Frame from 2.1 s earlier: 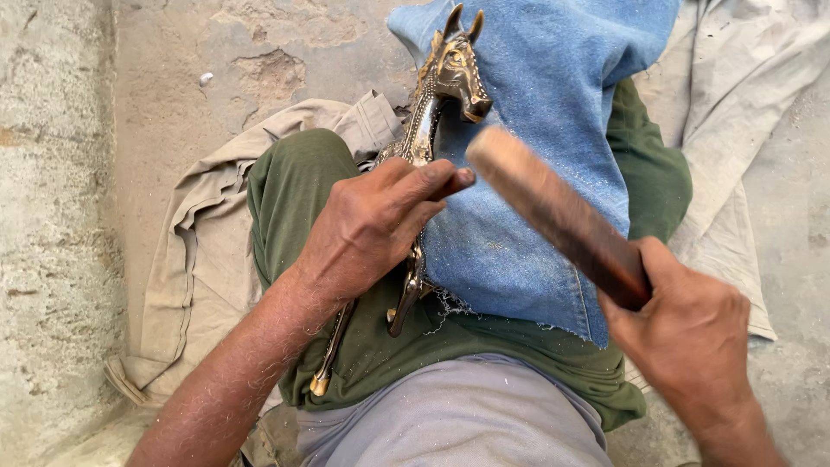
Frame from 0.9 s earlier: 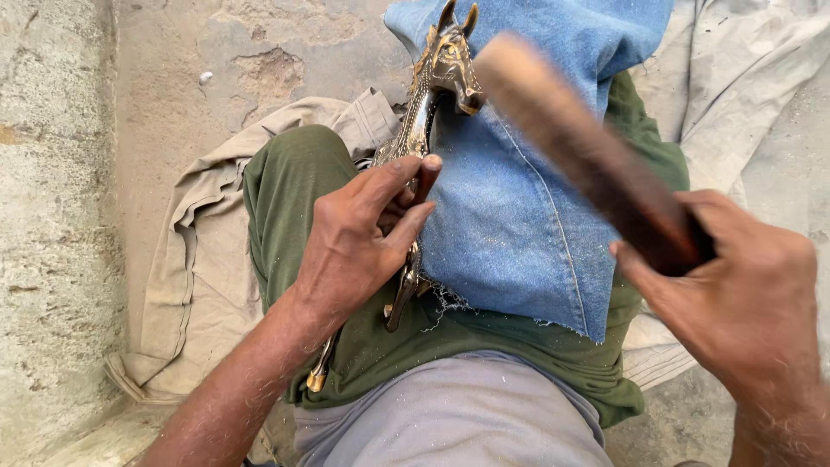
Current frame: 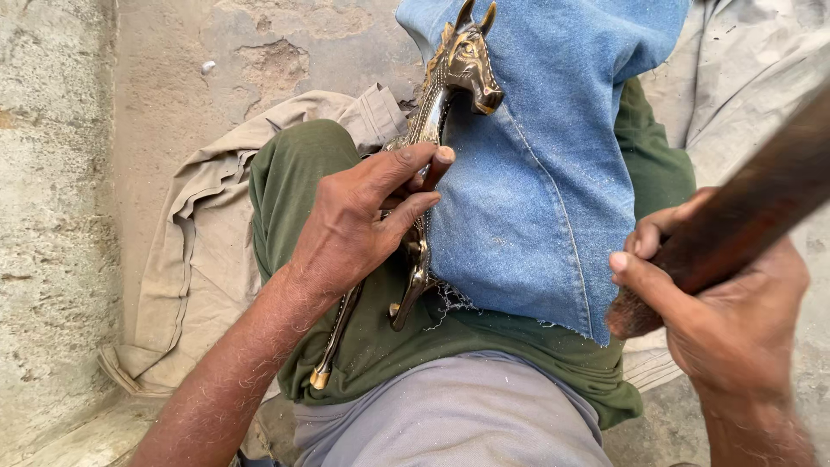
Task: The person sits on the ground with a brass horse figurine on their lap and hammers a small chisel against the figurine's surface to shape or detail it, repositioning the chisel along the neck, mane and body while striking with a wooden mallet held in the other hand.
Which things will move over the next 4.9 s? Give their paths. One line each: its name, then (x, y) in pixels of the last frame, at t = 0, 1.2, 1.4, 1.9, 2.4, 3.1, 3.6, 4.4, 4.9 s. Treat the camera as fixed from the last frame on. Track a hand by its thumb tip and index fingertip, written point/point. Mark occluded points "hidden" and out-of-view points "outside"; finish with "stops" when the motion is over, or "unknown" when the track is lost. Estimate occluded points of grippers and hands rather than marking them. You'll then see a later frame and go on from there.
dark wooden mallet stick: (733, 214) (766, 162) (744, 224) (630, 175) (762, 297) (789, 261) (729, 132) (743, 199) outside
small brown-handled chisel: (434, 171) (447, 155) (453, 160) (466, 168) (396, 144) (464, 160) (512, 173) (516, 200) (517, 196)
left hand: (439, 201)/(443, 145) (450, 190)/(455, 129) (450, 188)/(458, 133) (463, 193)/(483, 147) (410, 184)/(393, 124) (460, 196)/(462, 134) (497, 202)/(524, 146) (471, 206)/(534, 181) (502, 211)/(527, 187)
right hand: (619, 254)/(670, 221) (658, 224)/(699, 190) (648, 226)/(683, 221) (674, 264)/(692, 243) (644, 269)/(692, 262) (696, 233)/(754, 235) (663, 249)/(677, 231) (681, 271)/(718, 247) (690, 283)/(727, 264)

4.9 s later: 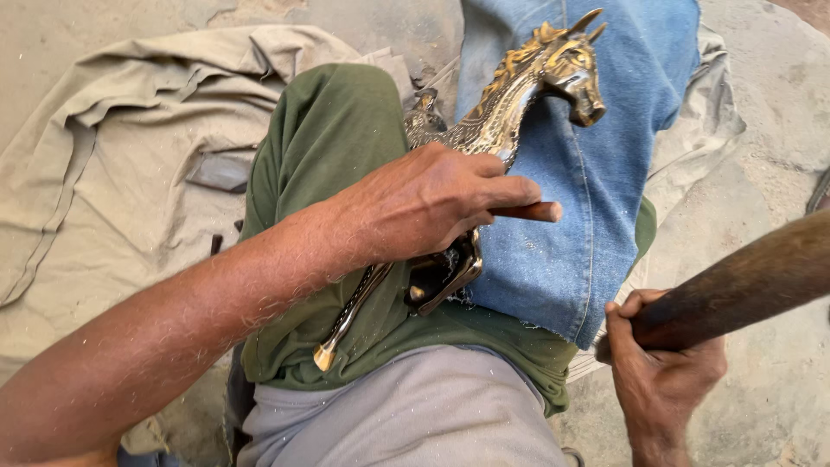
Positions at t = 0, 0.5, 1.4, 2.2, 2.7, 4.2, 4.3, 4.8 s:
dark wooden mallet stick: (733, 291) (623, 274) (704, 308) (632, 287) (641, 300) (719, 235) (744, 287) (760, 197)
small brown-handled chisel: (529, 210) (522, 218) (517, 191) (530, 217) (528, 222) (502, 179) (504, 178) (459, 190)
left hand: (510, 220)/(541, 204) (480, 224)/(532, 213) (497, 212)/(537, 186) (513, 228)/(545, 214) (494, 215)/(547, 212) (483, 208)/(515, 154) (479, 208)/(515, 155) (464, 205)/(471, 169)
right hand: (616, 307)/(644, 297) (622, 314)/(637, 301) (587, 316)/(625, 308) (577, 304)/(599, 295) (580, 315)/(594, 316) (637, 295)/(665, 286) (647, 280)/(679, 270) (626, 257)/(659, 226)

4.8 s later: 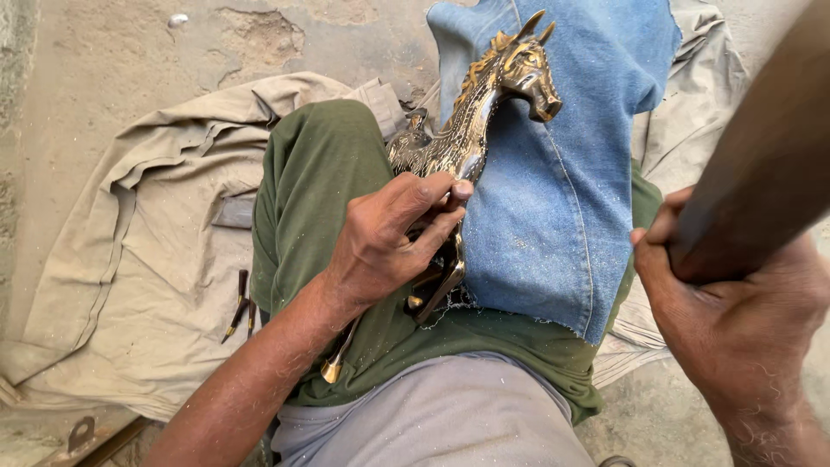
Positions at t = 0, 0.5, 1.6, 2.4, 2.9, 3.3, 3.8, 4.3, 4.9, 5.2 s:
dark wooden mallet stick: (763, 158) (642, 205) (769, 297) (726, 297) (772, 294) (676, 253) (793, 320) (806, 340) (753, 211) (761, 207)
small brown-handled chisel: (453, 197) (460, 201) (488, 214) (454, 178) (517, 200) (524, 219) (529, 209) (532, 216) (493, 200) (485, 188)
left hand: (461, 211)/(459, 176) (463, 216)/(468, 190) (472, 227)/(502, 197) (449, 214)/(465, 164) (500, 220)/(536, 190) (497, 228)/(542, 211) (499, 223)/(546, 200) (500, 225)/(543, 203) (472, 224)/(506, 191) (471, 218)/(496, 172)
right hand: (632, 241)/(659, 204) (642, 247)/(676, 205) (651, 257)/(677, 250) (627, 271)/(663, 267) (662, 318)/(693, 298) (699, 318)/(718, 287) (692, 298)/(721, 283) (685, 298)/(713, 292) (678, 264)/(708, 235) (689, 264)/(709, 247)

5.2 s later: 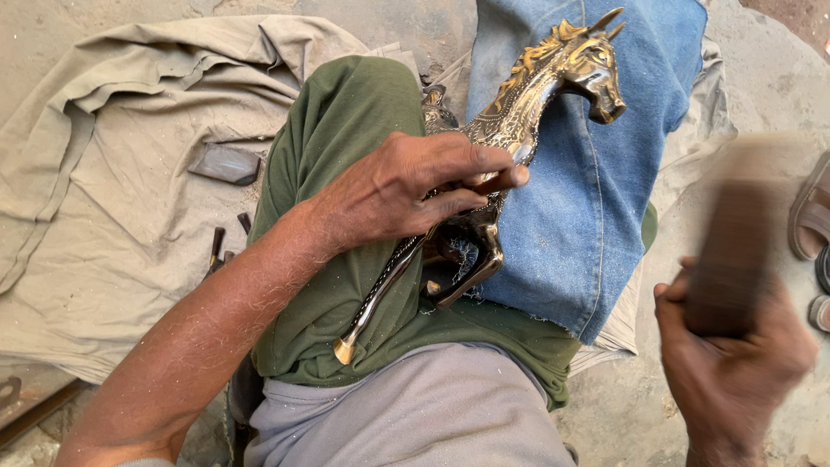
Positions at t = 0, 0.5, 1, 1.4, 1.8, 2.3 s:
dark wooden mallet stick: (739, 240) (777, 294) (772, 302) (767, 227) (602, 208) (758, 188)
small brown-handled chisel: (501, 182) (511, 190) (514, 197) (466, 160) (467, 181) (472, 176)
left hand: (480, 210)/(517, 168) (488, 210)/(523, 177) (487, 211)/(526, 180) (462, 199)/(482, 142) (458, 205)/(482, 161) (460, 205)/(481, 156)
right hand: (666, 281)/(689, 269) (684, 285)/(712, 277) (670, 284)/(697, 276) (661, 275)/(687, 264) (682, 272)/(687, 231) (675, 251)/(710, 236)

